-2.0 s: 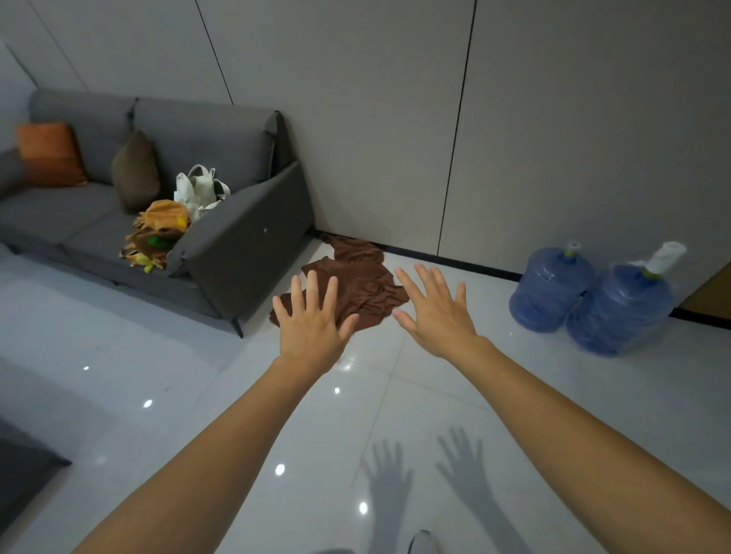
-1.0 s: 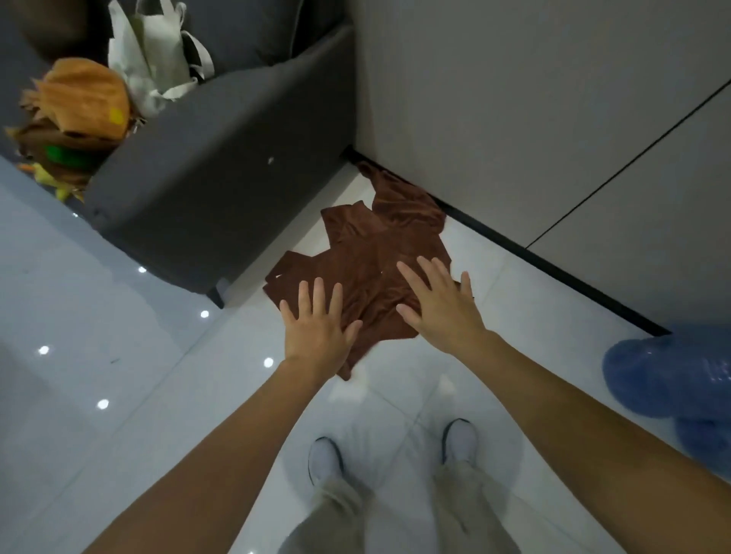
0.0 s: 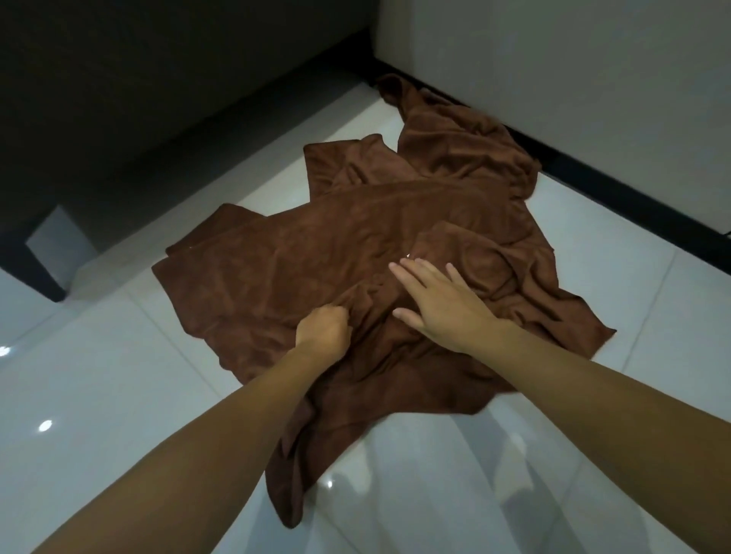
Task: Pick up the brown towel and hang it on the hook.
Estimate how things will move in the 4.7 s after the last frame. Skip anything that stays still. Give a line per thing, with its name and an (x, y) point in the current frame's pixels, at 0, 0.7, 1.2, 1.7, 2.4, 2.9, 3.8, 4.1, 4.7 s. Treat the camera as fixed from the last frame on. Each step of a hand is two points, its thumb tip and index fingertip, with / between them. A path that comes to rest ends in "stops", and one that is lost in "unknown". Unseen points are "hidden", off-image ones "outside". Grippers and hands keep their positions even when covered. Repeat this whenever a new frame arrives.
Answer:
brown towel: (383, 306) (388, 337) (407, 341) (397, 367) (413, 395) (398, 400) (408, 369) (402, 435) (411, 356)
left hand: (351, 321)/(342, 319) (361, 236)/(345, 238) (359, 223)/(351, 229) (355, 212)/(353, 228) (352, 234)/(358, 242) (210, 203)/(227, 204) (383, 223)/(352, 254) (373, 259)/(366, 264) (254, 218)/(258, 227)
right hand: (394, 307)/(393, 258) (379, 242)/(391, 258) (414, 236)/(420, 234) (379, 288)/(384, 273) (377, 278)/(378, 274) (475, 346)/(490, 333) (392, 237)/(391, 237) (386, 258)/(395, 263) (444, 239)/(434, 241)

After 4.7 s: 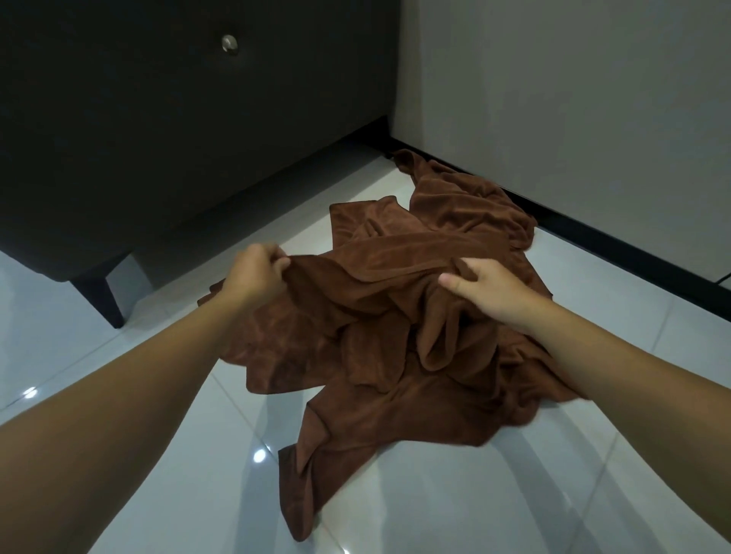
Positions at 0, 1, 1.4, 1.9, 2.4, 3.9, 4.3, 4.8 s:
brown towel: (394, 320) (398, 331) (409, 326) (435, 297) (435, 300) (392, 303) (395, 322) (395, 322)
left hand: (289, 256)/(292, 264) (395, 260)/(400, 248) (405, 289)/(403, 270) (304, 280)/(319, 281) (324, 259)/(318, 232) (257, 186)/(264, 173) (265, 228)/(282, 237) (260, 232)/(273, 241)
right hand: (440, 273)/(432, 276) (402, 256)/(406, 251) (422, 247)/(422, 234) (544, 219)/(533, 219) (554, 239)/(546, 240) (517, 248)/(502, 242) (514, 270)/(511, 264) (512, 280)/(505, 278)

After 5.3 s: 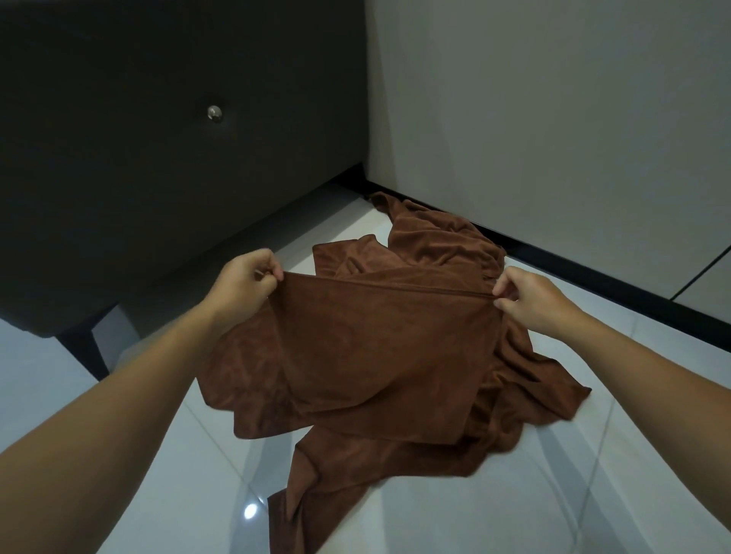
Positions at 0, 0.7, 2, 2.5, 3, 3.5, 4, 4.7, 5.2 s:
brown towel: (383, 354) (380, 349) (408, 348) (415, 315) (409, 316) (398, 304) (396, 310) (398, 311) outside
left hand: (269, 279)/(282, 281) (299, 254)/(282, 230) (386, 323)/(388, 323) (327, 275)/(321, 278) (293, 273)/(284, 273) (273, 230)/(266, 234) (257, 210)/(245, 205) (282, 235)/(282, 233) outside
right hand: (497, 300)/(497, 296) (496, 312)/(483, 306) (464, 234)/(464, 240) (518, 221)/(516, 225) (512, 223)/(512, 229) (517, 208)/(516, 212) (522, 208)/(522, 213) (524, 220)/(518, 220) outside

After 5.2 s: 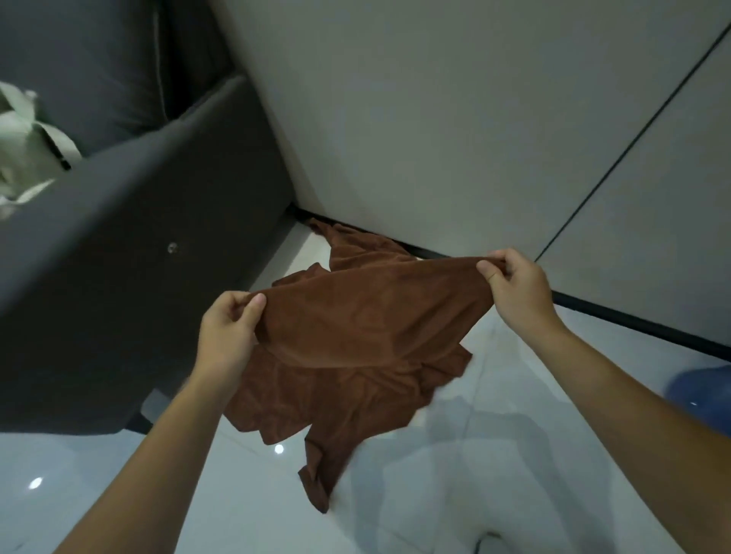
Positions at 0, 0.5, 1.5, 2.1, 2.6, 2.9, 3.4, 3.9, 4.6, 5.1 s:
brown towel: (371, 314) outside hidden hidden hidden hidden hidden hidden hidden hidden
left hand: (260, 295)/(265, 300) outside unknown

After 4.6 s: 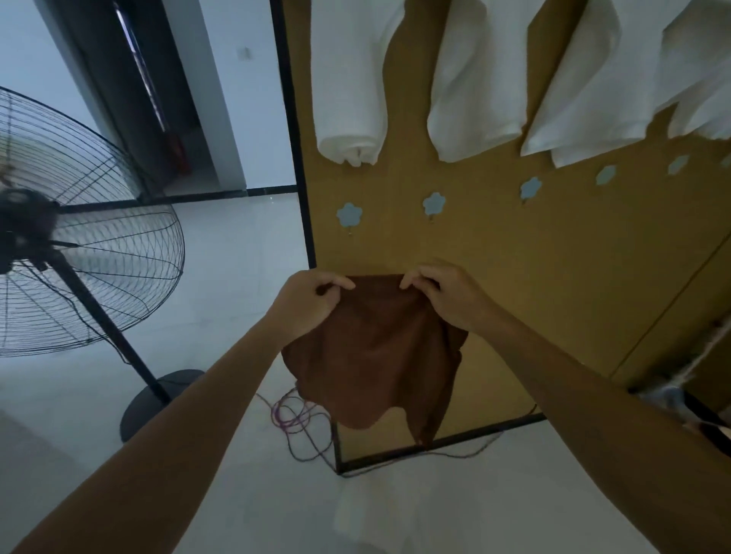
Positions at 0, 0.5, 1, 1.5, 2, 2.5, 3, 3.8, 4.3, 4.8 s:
brown towel: (375, 348) (355, 296) (355, 292) (357, 302) (358, 304) (367, 304) (360, 305) (360, 305) hidden hidden
left hand: (336, 286)/(355, 289) (322, 238)/(342, 228) (329, 244)/(339, 228) (350, 260)/(341, 260) (338, 275)/(335, 266) (348, 301)/(335, 295) (347, 323)/(322, 295) outside unknown
right hand: (415, 281)/(402, 289) (374, 234)/(367, 231) (366, 238)/(358, 234) (358, 262)/(364, 251) (360, 259)/(363, 263) (363, 273)/(366, 266) (369, 307)/(383, 273) outside/(229, 481) unknown

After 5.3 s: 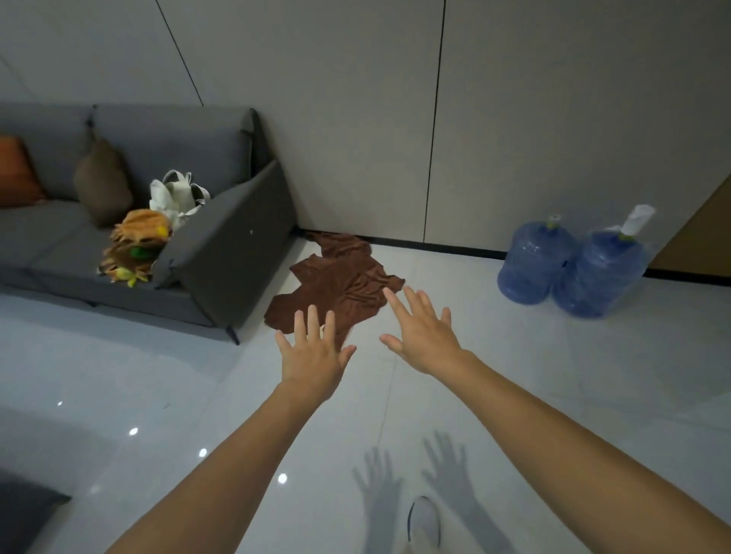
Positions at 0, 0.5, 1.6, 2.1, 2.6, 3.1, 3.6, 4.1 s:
brown towel: (360, 304) (360, 304) (360, 304) (360, 309) (354, 304) (344, 292) stops
left hand: (355, 341)/(329, 307) (339, 249)/(319, 234) (353, 306)/(343, 300) (349, 324)/(346, 320) (343, 295)/(344, 298) (328, 275)/(328, 285) (333, 275)/(332, 273) (326, 270)/(325, 275)
right hand: (380, 332)/(388, 286) (362, 239)/(364, 211) (361, 292)/(359, 280) (358, 309)/(351, 298) (351, 303)/(348, 299) (344, 285)/(342, 279) (346, 277)/(346, 278) (344, 274)/(346, 276)

